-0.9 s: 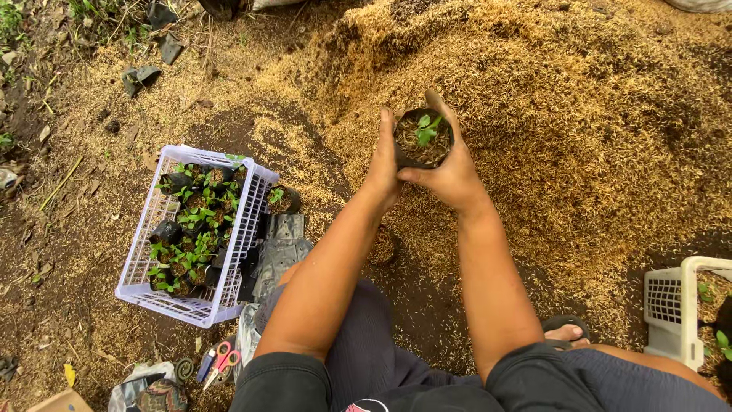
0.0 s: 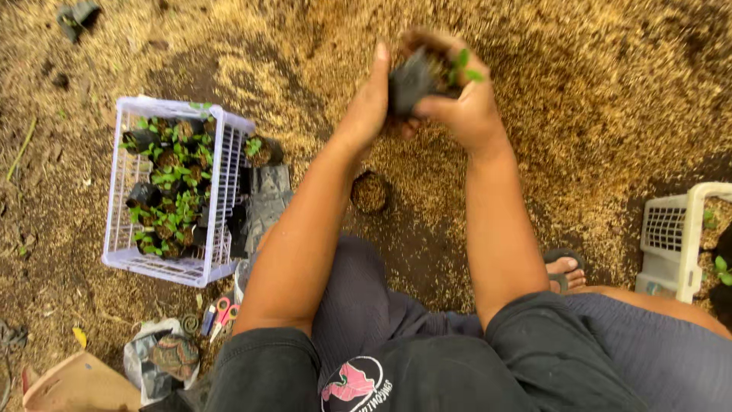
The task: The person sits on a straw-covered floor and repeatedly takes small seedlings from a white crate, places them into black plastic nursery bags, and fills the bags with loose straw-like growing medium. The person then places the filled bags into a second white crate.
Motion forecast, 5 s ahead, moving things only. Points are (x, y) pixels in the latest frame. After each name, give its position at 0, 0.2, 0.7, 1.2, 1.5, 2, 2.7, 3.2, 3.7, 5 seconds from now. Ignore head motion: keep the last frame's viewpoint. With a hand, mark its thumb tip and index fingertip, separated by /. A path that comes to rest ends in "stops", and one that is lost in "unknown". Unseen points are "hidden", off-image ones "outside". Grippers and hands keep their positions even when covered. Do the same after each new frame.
green seedling with soil root ball: (448, 71) (488, 73) hidden hidden hidden hidden hidden hidden (382, 108) hidden
small black plastic nursery bag: (414, 84) (450, 71) (435, 84) (437, 79) (436, 84) (439, 99) (439, 108) (419, 103) (319, 75) hidden
left hand: (381, 52)/(415, 93) (415, 74)/(409, 67) (420, 82)/(410, 71) (418, 78)/(408, 60) (417, 75)/(408, 69) (432, 93)/(423, 80) (430, 95)/(423, 88) (404, 90)/(396, 87) (289, 91)/(283, 95) outside
right hand: (420, 109)/(425, 29) (482, 64)/(451, 33) (473, 77)/(431, 65) (472, 72)/(433, 61) (470, 81)/(431, 68) (472, 98)/(428, 83) (471, 105)/(426, 87) (450, 99)/(412, 89) (410, 92)/(383, 92) unknown

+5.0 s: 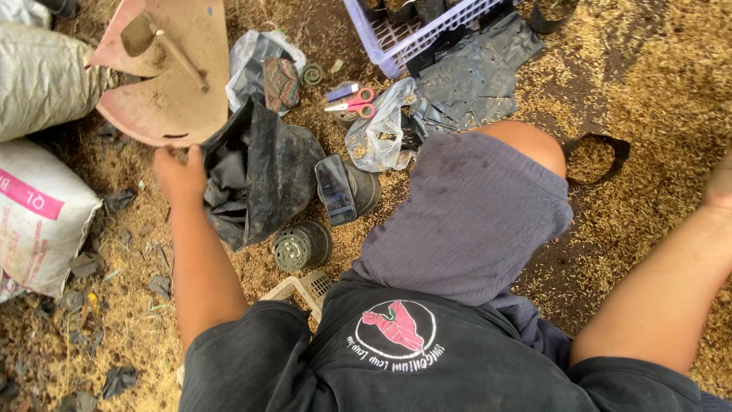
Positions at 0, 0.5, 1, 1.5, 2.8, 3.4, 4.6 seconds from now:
green seedling with soil root ball: hidden (686, 202) (619, 210) (636, 223) (570, 210) (564, 203) (564, 205)
larger black nursery bag with husks: (595, 160) (595, 160) (576, 192) (576, 199) (574, 202) (568, 200) (567, 202)
left hand: (198, 147)/(170, 146) (533, 111)/(548, 94) (556, 206)/(557, 189) (556, 217)/(555, 202) (557, 205)/(553, 184) (553, 197)/(548, 183) (533, 211)/(555, 197)

